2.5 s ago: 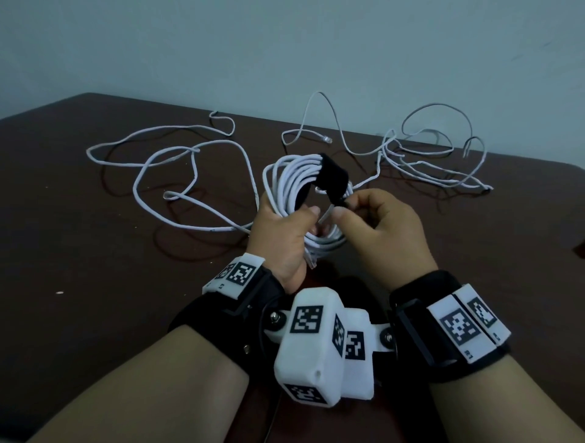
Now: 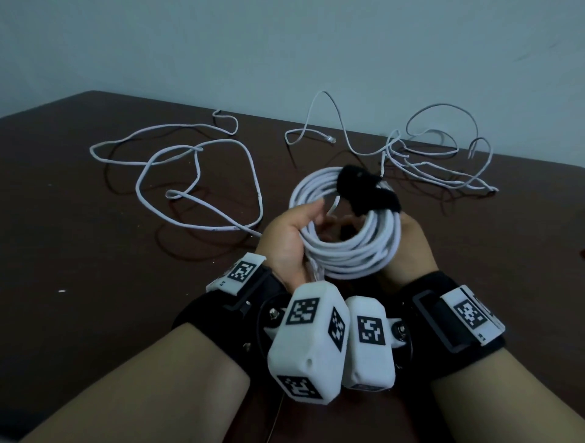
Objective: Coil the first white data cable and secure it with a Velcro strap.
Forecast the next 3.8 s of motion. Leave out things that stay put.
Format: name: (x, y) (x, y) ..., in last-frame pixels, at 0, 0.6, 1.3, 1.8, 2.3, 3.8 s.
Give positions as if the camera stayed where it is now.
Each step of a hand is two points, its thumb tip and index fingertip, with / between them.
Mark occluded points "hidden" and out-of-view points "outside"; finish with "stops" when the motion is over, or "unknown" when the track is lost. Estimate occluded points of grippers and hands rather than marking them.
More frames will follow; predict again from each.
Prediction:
coiled white data cable: (346, 222) (295, 204) (332, 236) (350, 232) (331, 218) (315, 201)
black Velcro strap: (366, 190) (324, 180) (377, 217) (366, 206) (353, 196) (343, 184)
left hand: (325, 198)/(337, 223) (275, 188)/(274, 207) (323, 225)/(323, 218) (348, 229)/(336, 220) (319, 212)/(316, 208) (317, 201)/(328, 191)
right hand: (363, 221)/(360, 220) (386, 208)/(387, 226) (455, 183)/(459, 188) unknown

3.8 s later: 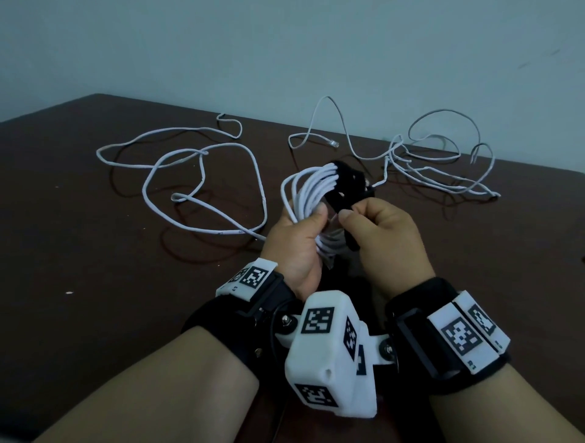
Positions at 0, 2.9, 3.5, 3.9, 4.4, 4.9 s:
coiled white data cable: (320, 206) (337, 212) (319, 207) (324, 211) (327, 209) (324, 215)
left hand: (322, 206)/(332, 196) (330, 224)/(340, 234) (325, 218)/(325, 218) (330, 218)/(328, 219) (337, 227)/(326, 237) (344, 233)/(347, 223)
right hand: (341, 210)/(351, 232) (360, 235)/(358, 221) (332, 234)/(327, 227) (336, 232)/(331, 229) (358, 218)/(358, 219) (358, 215)/(361, 218)

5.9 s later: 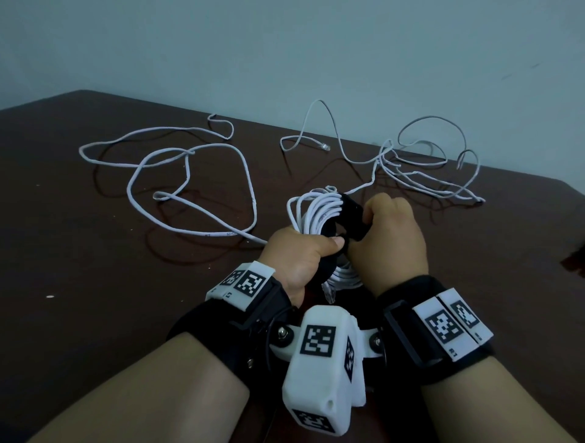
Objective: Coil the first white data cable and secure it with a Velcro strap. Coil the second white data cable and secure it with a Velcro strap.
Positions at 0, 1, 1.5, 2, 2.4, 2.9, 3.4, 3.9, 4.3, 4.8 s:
coiled white data cable: (326, 233) (315, 233) (314, 234) (306, 228) (306, 229) (307, 230) (317, 227) (344, 224) (351, 228) (423, 245)
black Velcro strap: (348, 220) (331, 222) (329, 219) (322, 211) (322, 214) (320, 214) (330, 212) (354, 209) (361, 211) (433, 231)
left hand: (340, 242)/(339, 238) (323, 236)/(325, 236) (325, 233)/(327, 242) (321, 234)/(330, 237) (321, 230)/(331, 239) (319, 227)/(330, 234) (319, 218)/(335, 221) (306, 196)/(325, 205) (311, 202)/(330, 211) (313, 203)/(327, 215)
right hand: (352, 231)/(367, 220) (350, 229)/(354, 236) (346, 226)/(351, 233) (324, 226)/(333, 229) (322, 232)/(327, 230) (337, 218)/(320, 221) (344, 222)/(351, 206) (372, 215)/(379, 204) (380, 217)/(388, 206) (452, 240)/(466, 236)

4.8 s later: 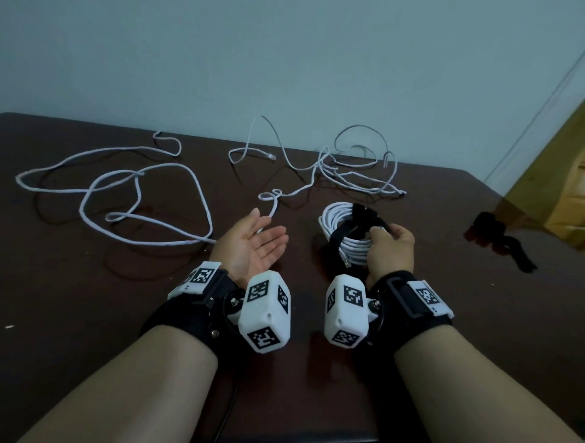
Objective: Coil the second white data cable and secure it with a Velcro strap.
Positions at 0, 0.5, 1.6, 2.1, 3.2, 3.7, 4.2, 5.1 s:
coiled white data cable: (352, 234) (370, 243) stops
black Velcro strap: (359, 222) (366, 241) (380, 236) stops
long loose white data cable: (128, 194) (128, 194) (128, 194) (113, 213) (160, 204) (177, 187) (181, 225) (187, 233)
left hand: (260, 209)/(274, 218) (266, 205)/(282, 218) (29, 215)/(48, 221) (45, 230)/(59, 220) (96, 211)/(72, 190) (48, 159)/(34, 133) (76, 211)/(70, 209) (68, 201)/(81, 179)
right hand: (375, 227)/(386, 223) (391, 224)/(407, 216) (146, 228)/(159, 201) (138, 263)/(113, 268) (133, 210)/(117, 213) (163, 213)/(158, 203) (156, 175)/(135, 193) (188, 182)/(198, 207)

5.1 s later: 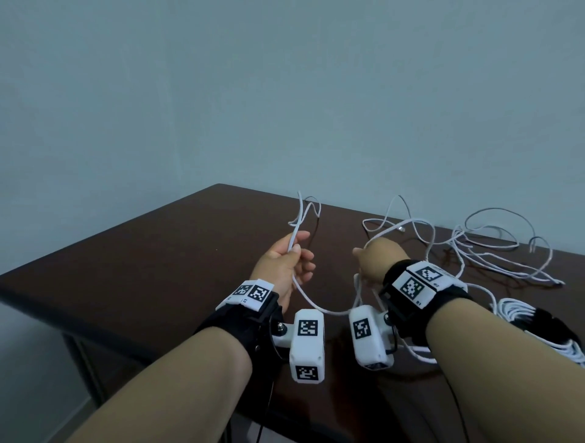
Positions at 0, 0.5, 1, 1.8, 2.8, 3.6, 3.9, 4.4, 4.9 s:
long loose white data cable: (343, 283) (349, 256) (352, 262) (331, 228) (351, 262) (355, 258) (357, 258) (331, 297) (320, 307)
left hand: (296, 248)/(310, 236) (347, 287)/(361, 278) (299, 245)/(261, 205) (240, 271)/(235, 290) (277, 289)/(275, 291) (276, 271)/(266, 297) (257, 249)/(255, 280) (258, 213)/(279, 209) (281, 247)/(296, 250)
right hand: (361, 244)/(362, 264) (333, 210)/(327, 230) (341, 246)/(318, 247) (438, 214)/(426, 218) (362, 217)/(355, 229) (411, 206)/(401, 219) (414, 221)/(410, 237) (345, 293)/(340, 290) (309, 301)/(317, 297)

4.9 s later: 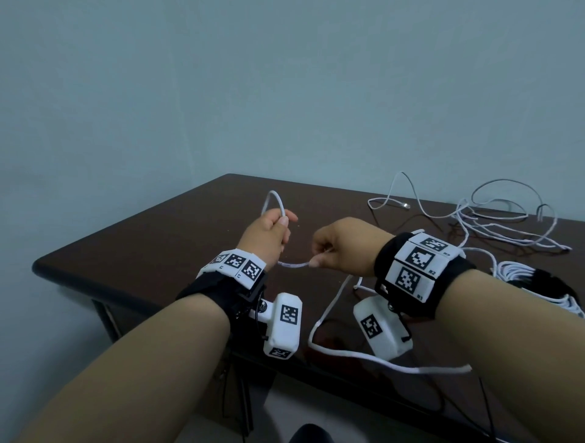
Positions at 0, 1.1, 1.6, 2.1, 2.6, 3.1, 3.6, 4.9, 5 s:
long loose white data cable: (320, 267) (332, 223) (308, 210) (299, 245) (313, 234) (309, 217) (310, 222) (318, 241) (315, 238)
left hand: (283, 217)/(297, 219) (276, 182)/(301, 179) (246, 163)/(252, 145) (310, 221)/(327, 210) (307, 241)/(290, 248) (281, 219)/(291, 232) (305, 194)/(326, 169) (330, 249)/(334, 269) (327, 236)/(331, 255)
right hand: (309, 261)/(317, 258) (365, 222)/(366, 206) (349, 242)/(347, 242) (318, 257)/(307, 251) (340, 231)/(351, 223) (385, 176)/(378, 195) (344, 238)/(344, 241) (338, 215)/(357, 223) (343, 216)/(358, 226)

